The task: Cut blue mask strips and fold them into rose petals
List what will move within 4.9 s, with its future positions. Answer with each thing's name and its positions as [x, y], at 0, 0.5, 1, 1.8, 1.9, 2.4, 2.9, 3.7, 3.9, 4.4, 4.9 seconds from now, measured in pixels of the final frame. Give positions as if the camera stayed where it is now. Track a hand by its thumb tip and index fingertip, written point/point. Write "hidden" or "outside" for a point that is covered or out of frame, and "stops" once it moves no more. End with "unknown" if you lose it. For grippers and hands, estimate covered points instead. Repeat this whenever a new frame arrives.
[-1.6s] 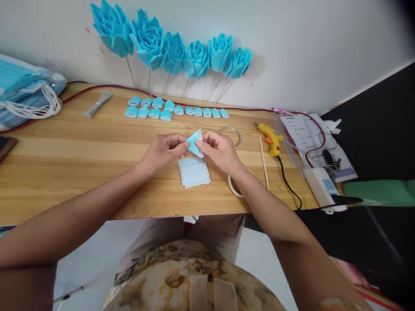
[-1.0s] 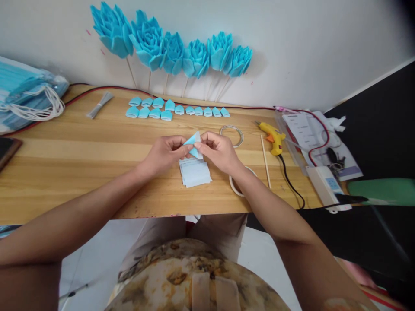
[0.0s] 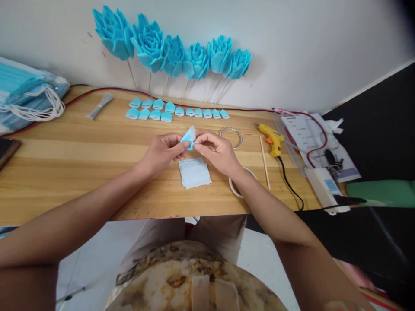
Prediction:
folded blue mask petal: [189, 138] [190, 140] [188, 136] [189, 139] [189, 139] [191, 140] [190, 141] [192, 144] [193, 147] stops
left hand: [193, 144]/[185, 152] [196, 145]/[186, 154] [189, 139]/[182, 149] [195, 144]/[184, 154] [194, 144]/[184, 154] [194, 146]/[187, 154] [194, 149]/[185, 154] [196, 150]/[187, 156] [196, 152]/[186, 159] [198, 153]/[188, 160] [198, 149]/[188, 158]
right hand: [194, 146]/[195, 147] [194, 147]/[192, 134] [195, 154]/[187, 135] [192, 148]/[194, 148] [192, 147]/[195, 148] [192, 149]/[191, 132] [196, 144]/[190, 137] [193, 146]/[202, 151] [193, 148]/[195, 149] [194, 147]/[189, 148] [198, 146]/[186, 146]

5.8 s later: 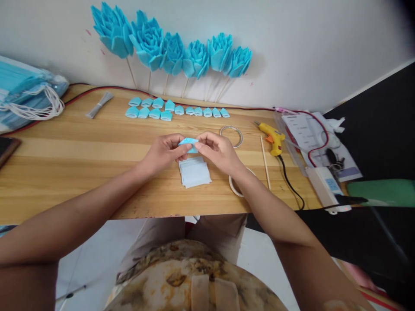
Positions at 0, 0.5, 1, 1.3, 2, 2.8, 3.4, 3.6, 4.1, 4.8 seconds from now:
right hand: [194, 143]/[197, 147] [198, 140]/[197, 151] [196, 145]/[202, 151] [196, 143]/[198, 150] [237, 155]/[232, 155] [230, 159]/[227, 156] [233, 154]/[232, 156] [238, 151]/[235, 152] [203, 151]/[196, 151] [201, 150]/[193, 151]

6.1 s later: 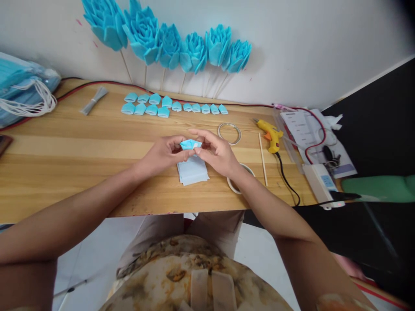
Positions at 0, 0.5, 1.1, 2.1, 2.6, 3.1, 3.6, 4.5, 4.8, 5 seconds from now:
left hand: [197, 153]/[189, 153] [196, 150]/[189, 153] [192, 145]/[185, 149] [191, 143]/[186, 146] [193, 146]/[188, 149] [196, 153]/[190, 161] [196, 154]/[189, 162] [192, 143]/[187, 153] [191, 142]/[185, 149] [193, 143]/[186, 147]
right hand: [194, 149]/[188, 132] [196, 148]/[191, 132] [209, 135]/[203, 122] [224, 151]/[221, 149] [225, 146]/[223, 147] [210, 150]/[202, 149] [208, 147]/[199, 148] [212, 136]/[198, 123] [196, 141]/[189, 125] [194, 142]/[186, 123]

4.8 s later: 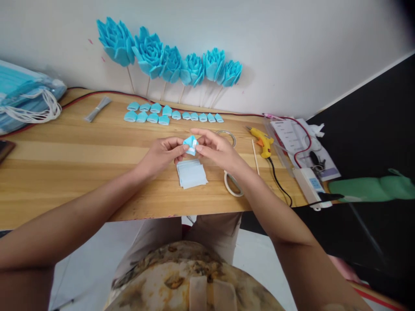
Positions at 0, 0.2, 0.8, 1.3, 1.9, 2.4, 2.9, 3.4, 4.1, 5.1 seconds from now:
folded blue mask petal: [190, 145] [189, 145] [193, 147] [193, 146] [178, 134] [175, 121] stops
left hand: [191, 147]/[185, 154] [193, 148]/[186, 153] [193, 151]/[186, 157] [189, 147]/[185, 152] [171, 137]/[166, 142] [169, 124]/[165, 126] [167, 126]/[165, 126] [172, 125]/[170, 126] [154, 141]/[152, 146] [180, 175]/[180, 177]
right hand: [195, 147]/[189, 132] [193, 147]/[186, 130] [197, 144]/[194, 130] [199, 142]/[195, 132] [212, 130]/[207, 124] [212, 130]/[206, 125] [211, 131]/[204, 127] [209, 133]/[202, 128] [207, 134]/[200, 141] [194, 173]/[193, 176]

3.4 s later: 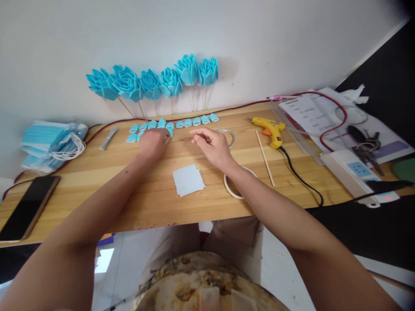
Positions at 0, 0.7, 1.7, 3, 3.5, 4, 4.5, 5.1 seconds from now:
single pale mask rectangle: hidden [187, 179] [186, 181] [189, 140] [193, 134] [189, 141] [178, 165] [175, 162]
left hand: [167, 137]/[167, 138] [150, 156]/[152, 160] [173, 183]/[176, 185] [182, 145]/[183, 155] [185, 179]/[185, 179] [180, 171]/[179, 176] [174, 161]/[176, 165] [169, 155]/[169, 160]
right hand: [195, 137]/[189, 134] [190, 139]/[189, 147] [191, 180]/[191, 182] [194, 133]/[194, 136] [199, 127]/[199, 132] [193, 135]/[194, 138] [182, 159]/[181, 161] [181, 159]/[179, 161]

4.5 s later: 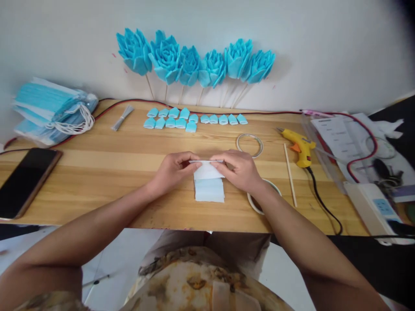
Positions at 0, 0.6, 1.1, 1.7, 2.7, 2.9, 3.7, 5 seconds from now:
single pale mask rectangle: [207, 168] [206, 165] [185, 146] [180, 147] [208, 167] [206, 166] [203, 162] [206, 162]
stack of pale blue mask pieces: [209, 188] [209, 188] [209, 188] [211, 181] [218, 157] [217, 153] [218, 152] [224, 145]
left hand: [203, 163]/[201, 166] [200, 156]/[195, 160] [177, 135]/[172, 140] [175, 137]/[174, 139] [209, 161]/[207, 162] [206, 159]/[206, 156] [204, 156]/[201, 151] [205, 154]/[197, 154]
right hand: [212, 162]/[208, 163] [212, 163]/[206, 163] [215, 158]/[211, 158] [216, 176]/[210, 174] [221, 151]/[215, 138] [225, 147]/[218, 135] [225, 147]/[222, 154] [234, 140]/[233, 152]

